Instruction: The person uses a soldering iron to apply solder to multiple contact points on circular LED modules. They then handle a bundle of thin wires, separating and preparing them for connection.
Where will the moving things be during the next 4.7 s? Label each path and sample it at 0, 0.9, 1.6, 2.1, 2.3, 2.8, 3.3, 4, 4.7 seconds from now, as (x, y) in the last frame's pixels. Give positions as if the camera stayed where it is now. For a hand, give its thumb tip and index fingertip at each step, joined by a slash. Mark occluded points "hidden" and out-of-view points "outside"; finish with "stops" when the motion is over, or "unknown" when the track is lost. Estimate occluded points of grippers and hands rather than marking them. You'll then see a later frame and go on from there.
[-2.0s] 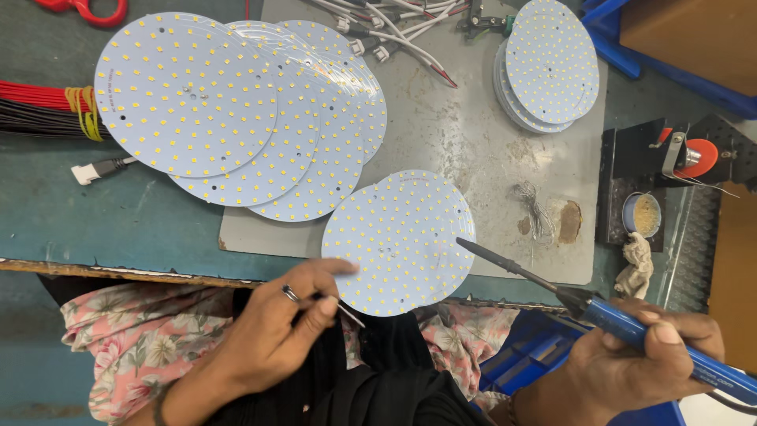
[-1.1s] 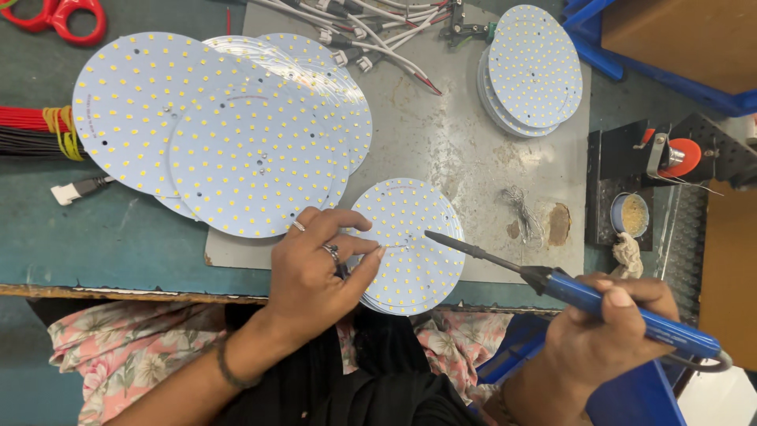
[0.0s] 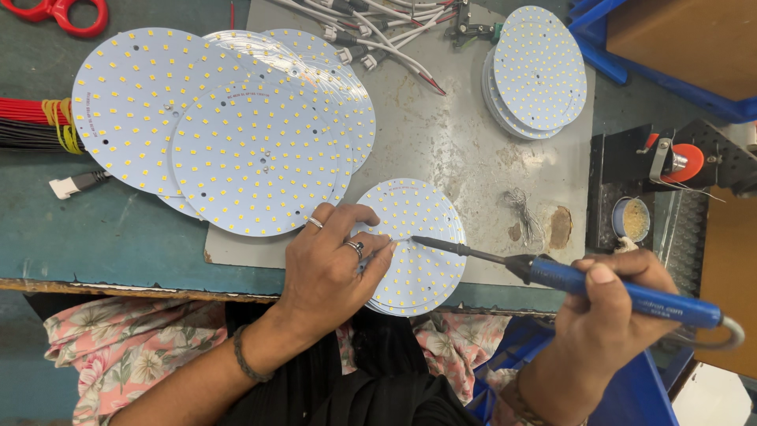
blue soldering iron: (568, 278) (563, 276) (583, 294) (565, 301) (563, 301) (559, 310) (595, 313) (592, 325) (570, 318)
round LED board: (408, 245) (408, 245) (408, 245) (408, 245) (408, 245) (408, 245) (387, 247) (136, 102) (234, 133)
short piece of solder wire: (400, 240) (399, 238) (396, 251) (396, 249) (398, 249) (396, 248) (348, 303) (380, 279) (410, 256)
left hand: (389, 250)/(382, 241) (389, 246)/(380, 243) (383, 264)/(375, 256) (389, 259)/(382, 251) (389, 259)/(382, 252) (386, 255)/(379, 249) (334, 289)/(336, 272) (113, 217)/(104, 208) (399, 255)/(393, 249)
right hand: (605, 271)/(598, 282) (594, 266)/(593, 277) (628, 289)/(622, 293) (600, 294)/(594, 302) (597, 297)/(590, 301) (582, 304)/(586, 307) (650, 317)/(647, 333) (627, 321)/(632, 333) (598, 310)/(586, 313)

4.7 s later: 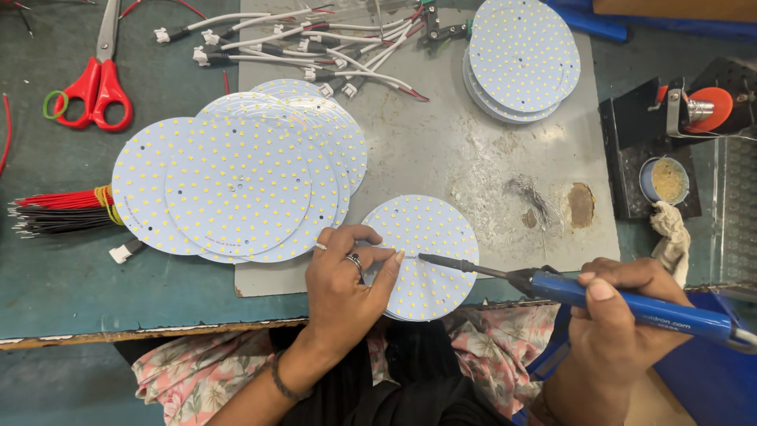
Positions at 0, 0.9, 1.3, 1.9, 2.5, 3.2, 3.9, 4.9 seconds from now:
blue soldering iron: (580, 292) (567, 300) (565, 305) (573, 301) (573, 298) (567, 297) (579, 296) (571, 305)
right hand: (604, 280)/(598, 285) (578, 285)/(585, 290) (571, 295)/(583, 300) (594, 289)/(598, 293) (601, 284)/(599, 289) (590, 285)/(592, 285) (621, 288)/(623, 307) (598, 296)/(601, 297)

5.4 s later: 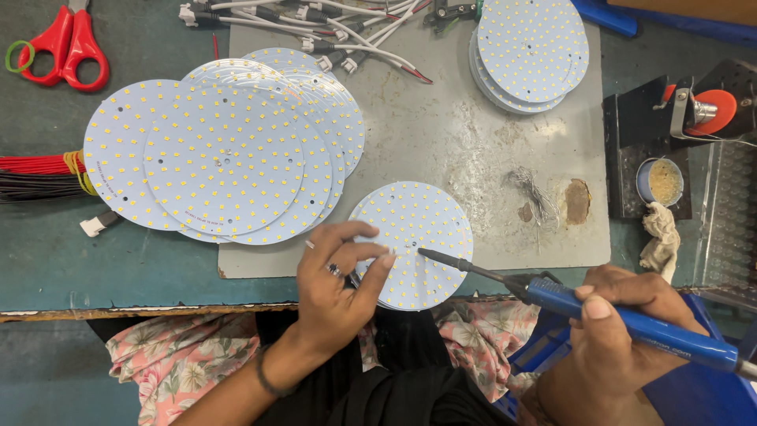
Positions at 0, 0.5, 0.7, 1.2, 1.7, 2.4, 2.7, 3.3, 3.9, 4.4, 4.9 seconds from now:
blue soldering iron: (577, 305) (590, 306) (595, 302) (603, 296) (593, 298) (575, 305) (584, 307) (578, 300) (570, 290) (581, 298) (570, 302)
round LED board: (414, 245) (414, 245) (414, 245) (387, 271) (128, 140) (166, 149) stops
short piece of solder wire: (397, 254) (351, 299) (352, 310) (355, 340) (378, 307) (408, 261) (405, 254) (416, 253) (413, 257) stops
left hand: (389, 257)/(381, 254) (340, 294)/(339, 274) (337, 299)/(331, 296) (344, 334)/(336, 331) (105, 244)/(106, 244) (396, 266)/(395, 258) (394, 270)/(397, 257) (405, 271)/(409, 260) (407, 270)/(405, 261) (400, 274)/(403, 265) (400, 277)/(403, 265)
right hand: (597, 295)/(608, 300) (630, 304)/(622, 310) (643, 304)/(643, 316) (679, 309)/(641, 322) (648, 303)/(624, 315) (633, 306)/(631, 314) (645, 311)/(636, 319) (606, 290)/(602, 294) (587, 277)/(583, 283) (610, 286)/(609, 296) (584, 289)/(589, 293)

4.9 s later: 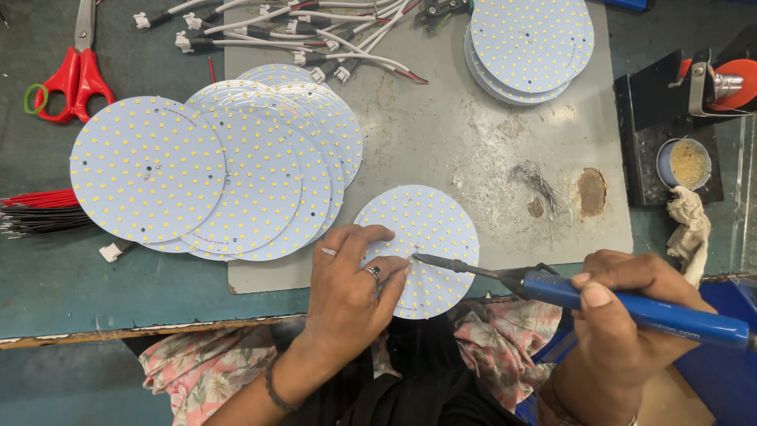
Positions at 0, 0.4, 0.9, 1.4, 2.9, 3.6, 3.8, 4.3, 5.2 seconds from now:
blue soldering iron: (580, 296) (572, 295) (585, 298) (591, 293) (589, 293) (584, 287) (582, 286) (576, 293) (594, 301)
round LED board: (418, 251) (418, 251) (418, 251) (402, 267) (174, 170) stops
short piece of solder wire: (410, 258) (409, 263) (382, 298) (368, 333) (417, 247) hidden hidden hidden hidden
left hand: (400, 276)/(402, 264) (400, 276)/(401, 263) (379, 304)/(370, 298) (361, 340)/(355, 334) (396, 257)/(408, 245) (405, 257)/(420, 240) (404, 257)/(419, 240) (402, 258)/(417, 244) (402, 274)/(414, 265)
right hand: (594, 282)/(601, 286) (582, 280)/(589, 284) (612, 289)/(639, 293) (641, 288)/(641, 303) (631, 286)/(632, 295) (612, 276)/(604, 279) (607, 278)/(599, 280) (587, 279)/(598, 288) (634, 291)/(655, 295)

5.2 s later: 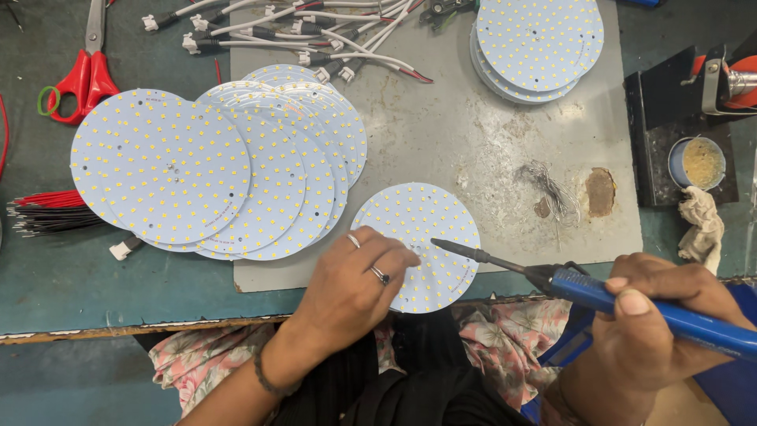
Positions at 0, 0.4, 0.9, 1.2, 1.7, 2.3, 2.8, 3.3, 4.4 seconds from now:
blue soldering iron: (594, 296) (592, 300) (585, 297) (580, 303) (591, 298) (587, 302) (578, 307) (620, 293) (722, 274)
round LED board: (418, 247) (418, 247) (418, 247) (418, 247) (418, 247) (418, 247) (418, 247) (418, 247) (428, 280)
left hand: (399, 270)/(411, 260) (410, 267)/(420, 255) (407, 268)/(419, 255) (408, 270)/(416, 257) (408, 271)/(414, 264) (410, 270)/(419, 256) (399, 281)/(405, 275) (395, 291)/(398, 285) (443, 225)/(433, 200)
right hand: (633, 285)/(656, 290) (606, 286)/(627, 292) (591, 279)/(602, 287) (574, 290)/(589, 302) (616, 289)/(664, 286) (588, 289)/(610, 295) (575, 295)/(593, 302) (692, 295)/(688, 301) outside

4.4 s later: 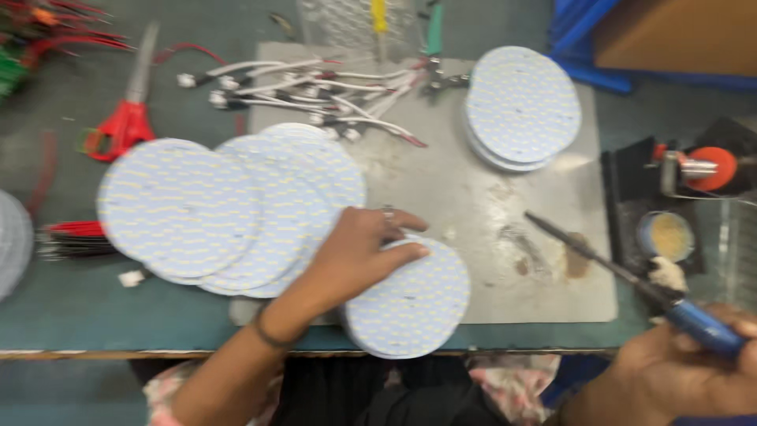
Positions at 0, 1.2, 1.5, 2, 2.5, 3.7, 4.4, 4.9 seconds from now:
blue soldering iron: (680, 312) (638, 318) (690, 336) (727, 339) (622, 332) (541, 314) (554, 317) (536, 313)
round LED board: (407, 293) (222, 194) stops
short piece of solder wire: hidden hidden hidden (495, 252) (401, 284) (398, 276) (398, 278) (395, 291)
left hand: (424, 246)/(419, 226) (282, 259)/(275, 246) (473, 264)/(466, 260) (478, 252)/(476, 251) (387, 298)/(392, 286) (390, 290)/(390, 278) (390, 290)/(390, 279) (385, 307)/(386, 292)
right hand: (724, 335)/outside (687, 317)/(670, 327) outside/(734, 356) outside (685, 335)/(664, 335) (567, 302)/(574, 313) (592, 307)/(618, 309) (553, 304)/(568, 310)

